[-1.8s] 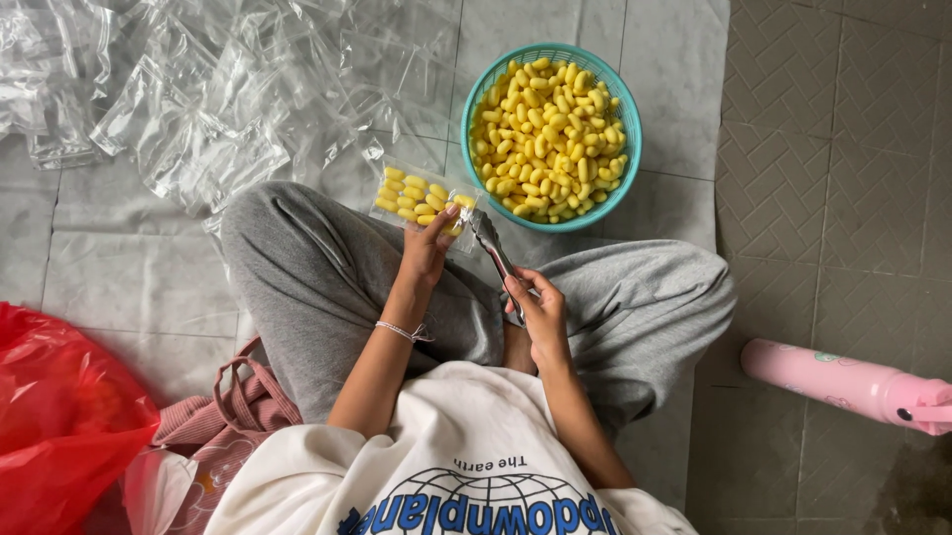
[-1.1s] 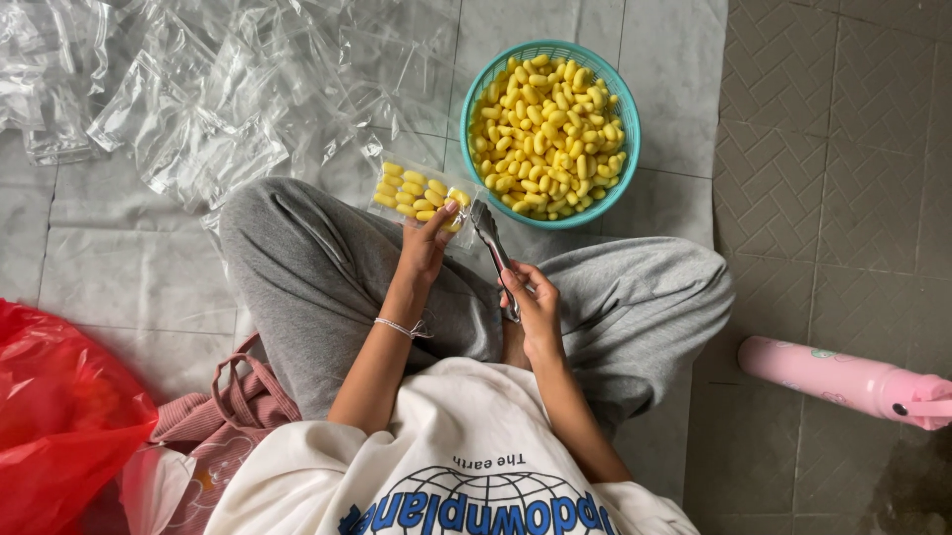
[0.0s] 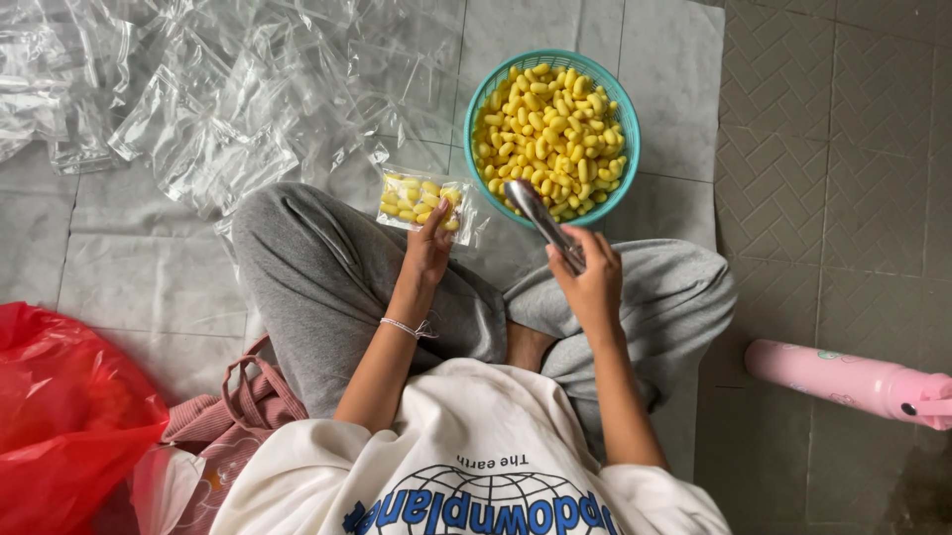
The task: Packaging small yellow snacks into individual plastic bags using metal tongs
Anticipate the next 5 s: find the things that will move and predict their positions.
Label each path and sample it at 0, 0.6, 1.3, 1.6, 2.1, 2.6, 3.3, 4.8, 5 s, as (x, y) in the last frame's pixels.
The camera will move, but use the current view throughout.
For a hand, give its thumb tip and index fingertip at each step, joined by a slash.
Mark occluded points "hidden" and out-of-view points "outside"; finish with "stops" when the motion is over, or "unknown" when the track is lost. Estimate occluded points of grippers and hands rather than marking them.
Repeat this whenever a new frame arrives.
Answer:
clear bag of yellow snacks: (421, 205) (428, 197) (473, 200) (493, 229) (492, 253) (492, 255) (493, 258) (603, 148) (722, 92)
metal tongs: (544, 224) (559, 136) (579, 126) stops
left hand: (449, 197)/(439, 191) (460, 210)/(455, 196) (499, 244)/(485, 256) (500, 229)/(499, 205) (498, 241)/(496, 227) (494, 237)/(496, 232) (496, 242)/(497, 239) (403, 204)/(442, 202) (432, 202)/(455, 207)
right hand: (546, 249)/(562, 224) (563, 164)/(570, 137) (503, 199)/(510, 198) (505, 223)/(508, 217) (519, 241)/(524, 233) (519, 239)/(520, 238) (509, 246)/(513, 243) (610, 190)/(631, 174) (710, 131)/(735, 125)

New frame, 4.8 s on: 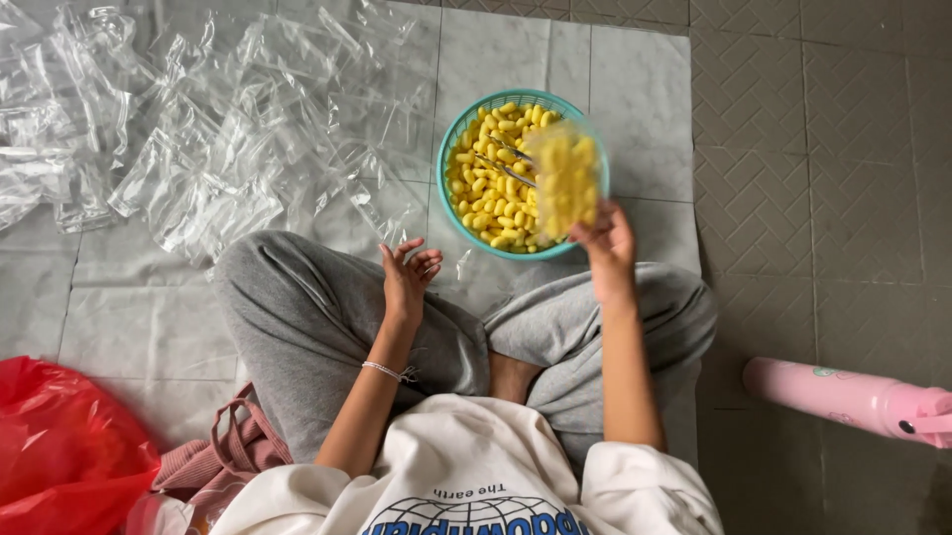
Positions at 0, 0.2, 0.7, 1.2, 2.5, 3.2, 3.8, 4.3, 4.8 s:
clear bag of yellow snacks: (565, 181) (682, 119) (617, 175) (596, 175) (579, 161) stops
teal basket of yellow snacks: (522, 174) (522, 174) (519, 174) (488, 167) (485, 165) stops
empty clear plastic bag: (379, 208) (379, 208) (379, 208) (379, 208) (379, 208) (379, 208) (379, 208) (359, 184) (343, 189)
left hand: (379, 244)/(420, 239) (408, 240)/(432, 243) (455, 217)/(453, 227) (421, 208)/(421, 219) (416, 207)/(418, 213) (410, 206)/(412, 214) (406, 215)/(397, 205) (403, 200)/(368, 181) (374, 197)/(323, 191)
right hand: (573, 221)/(594, 204) (673, 157)/(698, 149) (622, 194)/(638, 185) (602, 194)/(620, 186) (580, 187)/(599, 171) (589, 192)/(594, 174) (593, 192)/(616, 177) (588, 196)/(604, 188) (582, 201)/(597, 191)

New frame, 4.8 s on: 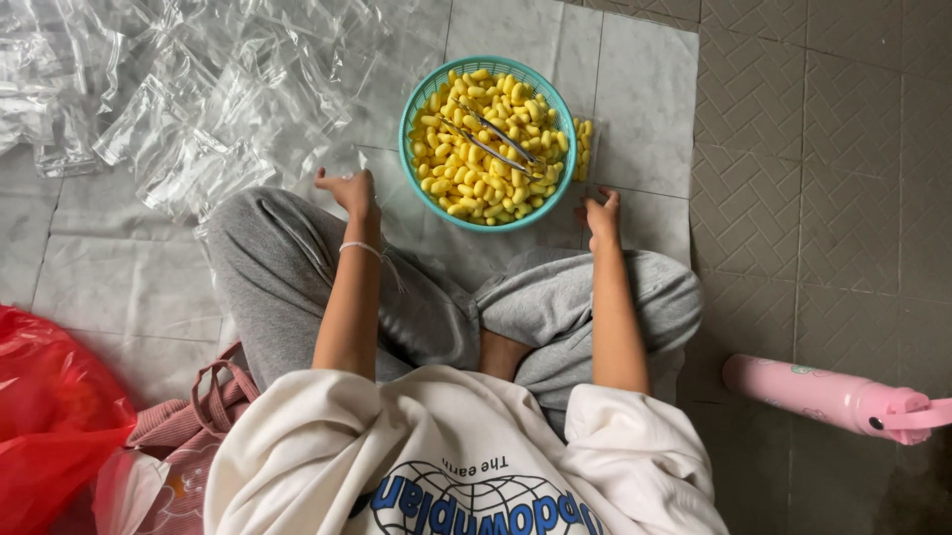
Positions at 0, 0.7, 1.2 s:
empty clear plastic bag: (342, 163) (501, 264) (516, 277)
left hand: (372, 176)/(320, 165) (469, 271)/(491, 263) (501, 305)/(506, 245)
right hand: (584, 196)/(599, 187) (493, 277)/(570, 225) (474, 295)/(545, 229)

